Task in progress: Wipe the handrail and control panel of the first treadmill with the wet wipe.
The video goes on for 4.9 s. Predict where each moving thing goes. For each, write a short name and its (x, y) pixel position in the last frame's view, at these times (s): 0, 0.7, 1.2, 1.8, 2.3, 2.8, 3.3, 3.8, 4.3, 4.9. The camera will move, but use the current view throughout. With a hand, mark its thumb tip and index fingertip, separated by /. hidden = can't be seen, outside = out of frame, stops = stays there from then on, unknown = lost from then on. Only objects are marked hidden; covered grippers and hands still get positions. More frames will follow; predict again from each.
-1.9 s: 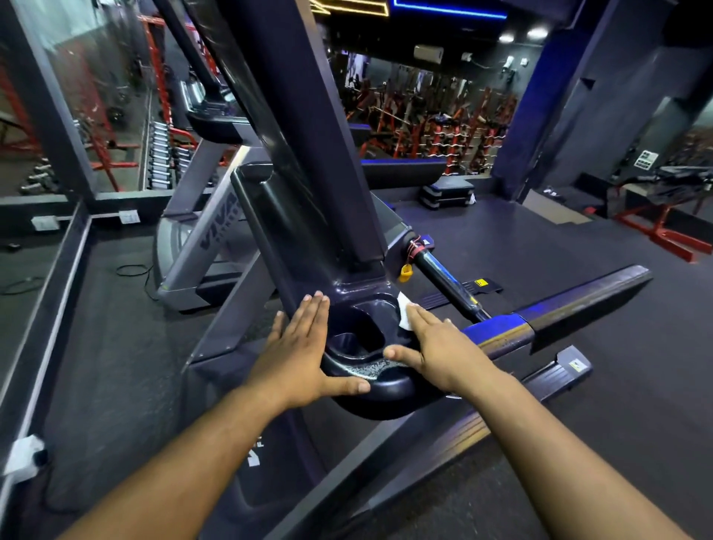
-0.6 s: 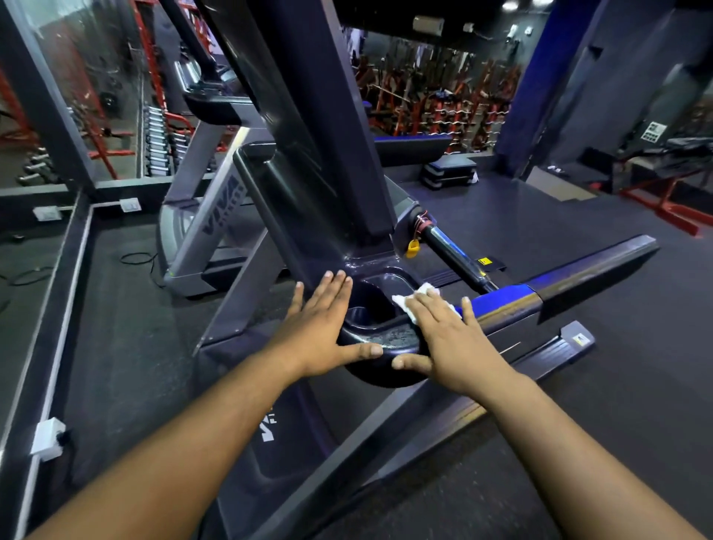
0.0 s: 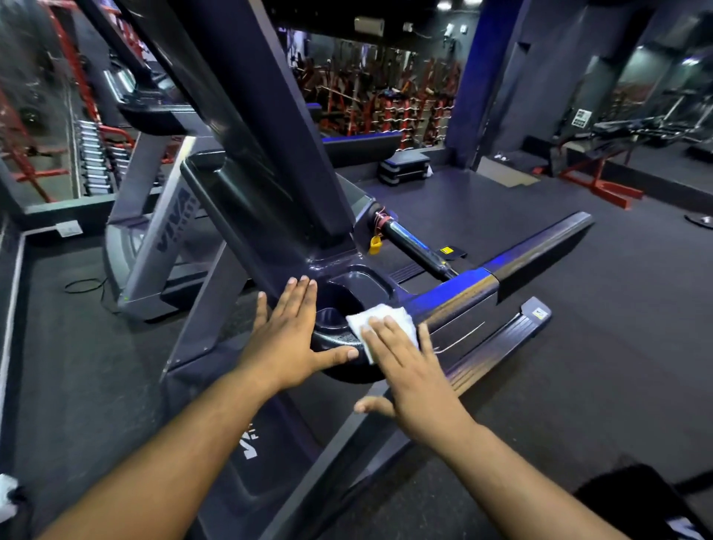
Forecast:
white wet wipe: (379, 327) (395, 301) (310, 324) (346, 294) (342, 315) (344, 322) (378, 347) (462, 291) (533, 264) (670, 239)
left hand: (356, 349)/(310, 278) (364, 356)/(318, 273) (325, 351)/(288, 272) (340, 363)/(292, 273) (337, 362)/(291, 275) (336, 363)/(296, 276) (362, 379)/(350, 286) (431, 352)/(415, 275) (533, 274)/(515, 249) (659, 226)/(652, 228)
right hand: (352, 401)/(368, 325) (361, 360)/(373, 292) (287, 383)/(307, 304) (340, 336)/(339, 296) (318, 365)/(329, 315) (338, 336)/(337, 331) (365, 386)/(364, 352) (441, 325)/(449, 287) (550, 251)/(542, 255) (691, 241)/(678, 235)

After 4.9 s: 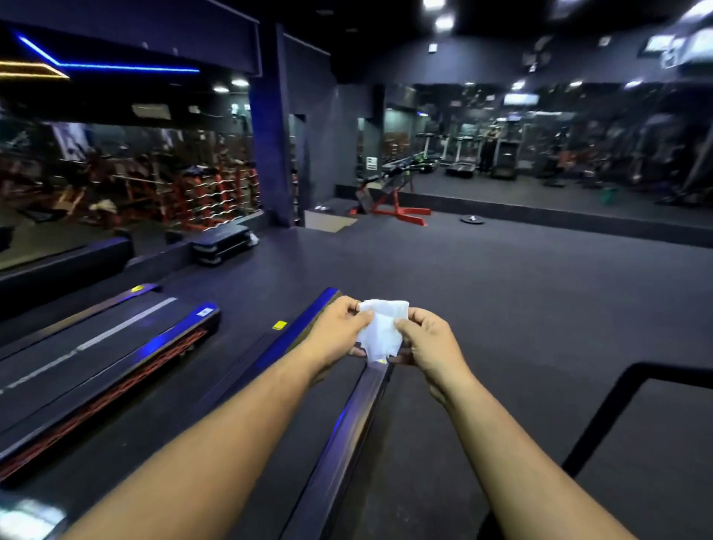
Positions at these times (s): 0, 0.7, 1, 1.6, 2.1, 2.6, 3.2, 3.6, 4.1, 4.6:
white wet wipe: (382, 328) (420, 257) (421, 236) (372, 213) (326, 210) (296, 240) (266, 274) (292, 298) (296, 313) (305, 307)
left hand: (367, 316)/(365, 317) (413, 248)/(413, 254) (415, 227)/(413, 233) (364, 207)/(365, 211) (322, 210)/(320, 211) (294, 240)/(294, 244) (269, 270)/(277, 270) (318, 319)/(330, 345) (329, 308)/(332, 333) (326, 311)/(337, 332)
right hand: (398, 328)/(386, 323) (433, 248)/(427, 251) (429, 228)/(425, 231) (376, 207)/(373, 210) (328, 204)/(325, 206) (293, 234)/(292, 237) (255, 274)/(257, 278) (291, 295)/(290, 299) (308, 304)/(296, 320) (317, 296)/(304, 314)

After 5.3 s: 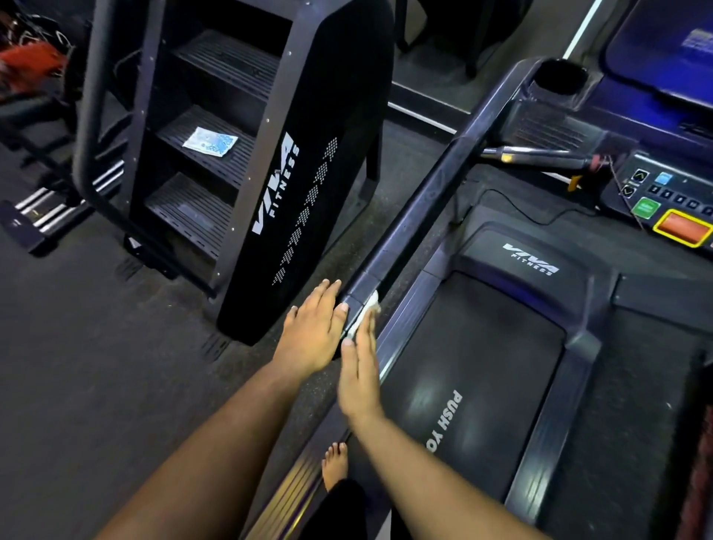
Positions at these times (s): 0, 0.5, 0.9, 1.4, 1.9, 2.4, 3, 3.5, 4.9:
white wet wipe: (364, 313) (374, 282) (366, 295) (373, 308) (389, 273) (402, 241) (438, 197) (460, 168) (472, 161)
left hand: (341, 303)/(336, 280) (343, 303)/(339, 278) (343, 303)/(343, 276) (344, 303)/(338, 274) (346, 301)/(341, 269) (367, 283)/(367, 247) (400, 246)/(393, 212) (413, 237)/(409, 200) (414, 239)/(412, 201)
right hand: (347, 336)/(369, 308) (364, 302)/(369, 274) (354, 319)/(367, 284) (348, 323)/(371, 304) (366, 284)/(397, 270) (373, 268)/(394, 227) (410, 233)/(428, 187) (438, 175)/(461, 164) (452, 157)/(473, 157)

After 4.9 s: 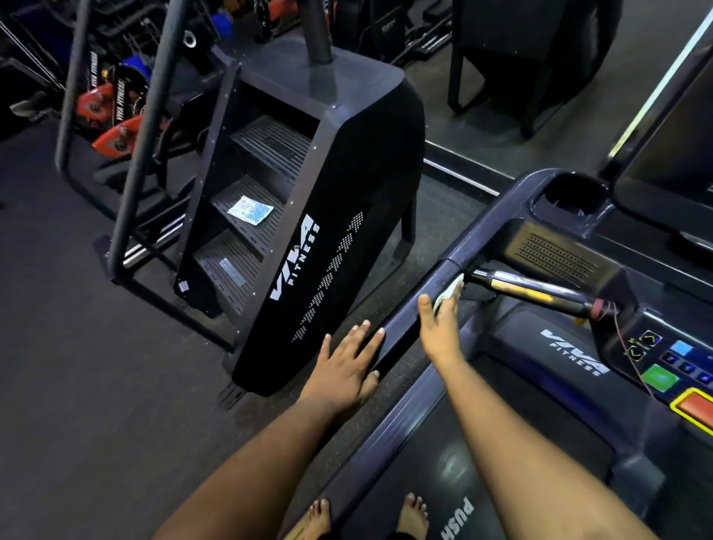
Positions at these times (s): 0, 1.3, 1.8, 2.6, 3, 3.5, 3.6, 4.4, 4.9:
white wet wipe: (449, 292) (418, 327) (388, 349) (321, 426) (352, 411) (326, 454) (325, 461) (488, 369) (517, 276)
left hand: (375, 370)/(379, 328) (347, 401)/(350, 360) (334, 414)/(339, 370) (286, 465)/(296, 413) (283, 468)/(297, 415) (302, 460)/(309, 407) (318, 455)/(326, 406) (477, 361)/(474, 354) (480, 297)/(478, 289)
right hand: (419, 292)/(458, 280) (384, 329)/(422, 321) (370, 369)/(379, 335) (299, 451)/(320, 409) (322, 419)/(349, 403) (330, 447)/(327, 432) (335, 451)/(323, 445) (508, 368)/(504, 365) (524, 277)/(525, 279)

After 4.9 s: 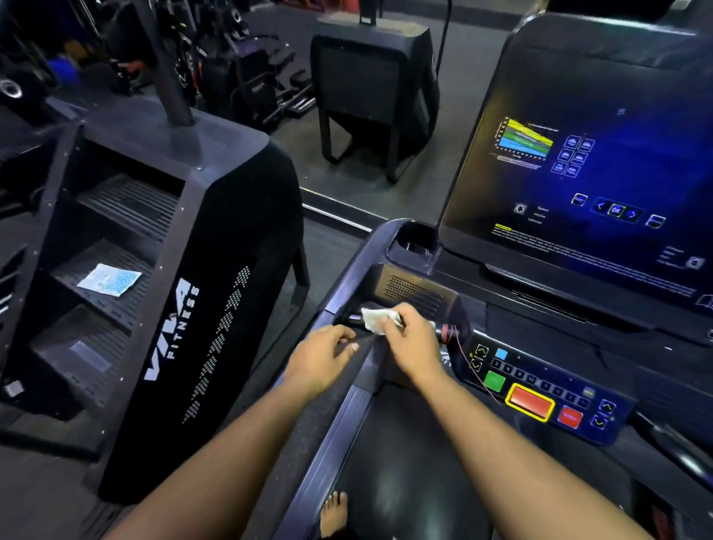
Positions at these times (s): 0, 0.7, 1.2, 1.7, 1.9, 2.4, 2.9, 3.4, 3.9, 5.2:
white wet wipe: (380, 321) (363, 317) (375, 322) (397, 322) (413, 326) (430, 328) (411, 326) (417, 325) (410, 323) (405, 244)
left hand: (354, 345)/(352, 337) (338, 346)/(345, 304) (340, 344)/(344, 301) (341, 344)/(345, 301) (339, 344)/(345, 301) (341, 345)/(345, 301) (341, 344)/(345, 301) (341, 344)/(345, 300) (344, 340)/(344, 297) (376, 293)/(371, 256)
right hand: (385, 321)/(386, 322) (360, 322)/(366, 310) (367, 332)/(382, 315) (370, 353)/(389, 313) (385, 354)/(404, 321) (395, 357)/(418, 322) (401, 355)/(400, 317) (406, 350)/(408, 322) (409, 338)/(401, 324) (372, 254)/(405, 240)

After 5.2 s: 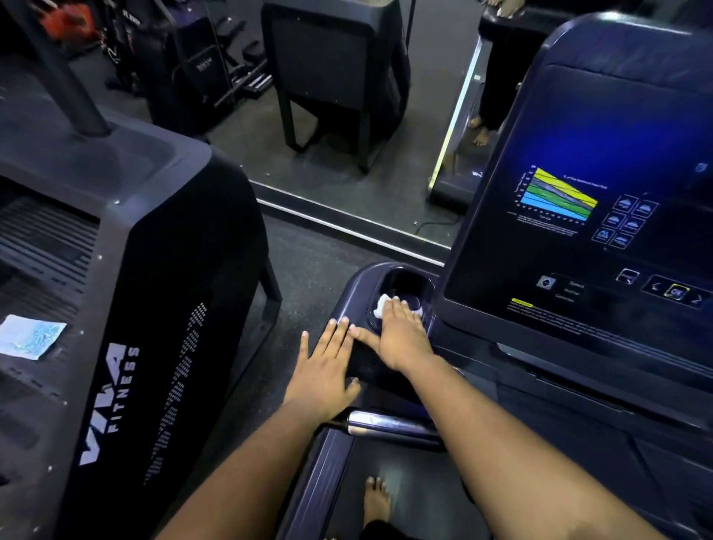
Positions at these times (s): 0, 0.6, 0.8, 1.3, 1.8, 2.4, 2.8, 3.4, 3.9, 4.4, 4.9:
white wet wipe: (391, 307) (397, 349) (473, 384) (487, 404) (494, 406) (527, 417) (536, 433) (522, 463) (505, 489) (563, 507) (589, 511)
left hand: (358, 377)/(349, 325) (365, 382)/(355, 328) (416, 419)/(407, 364) (475, 476)/(460, 399) (497, 473)/(471, 388) (497, 473)/(472, 389) (494, 473)/(471, 390) (484, 486)/(472, 393) (461, 509)/(472, 398) (477, 499)/(479, 401) (502, 502)/(498, 415)
right hand: (350, 329)/(390, 296) (402, 356)/(398, 350) (488, 398)/(480, 376) (480, 415)/(479, 388) (485, 421)/(483, 389) (492, 427)/(502, 393) (496, 445)/(511, 407) (482, 517)/(501, 462) outside/(491, 496) outside/(539, 497) outside/(557, 502)

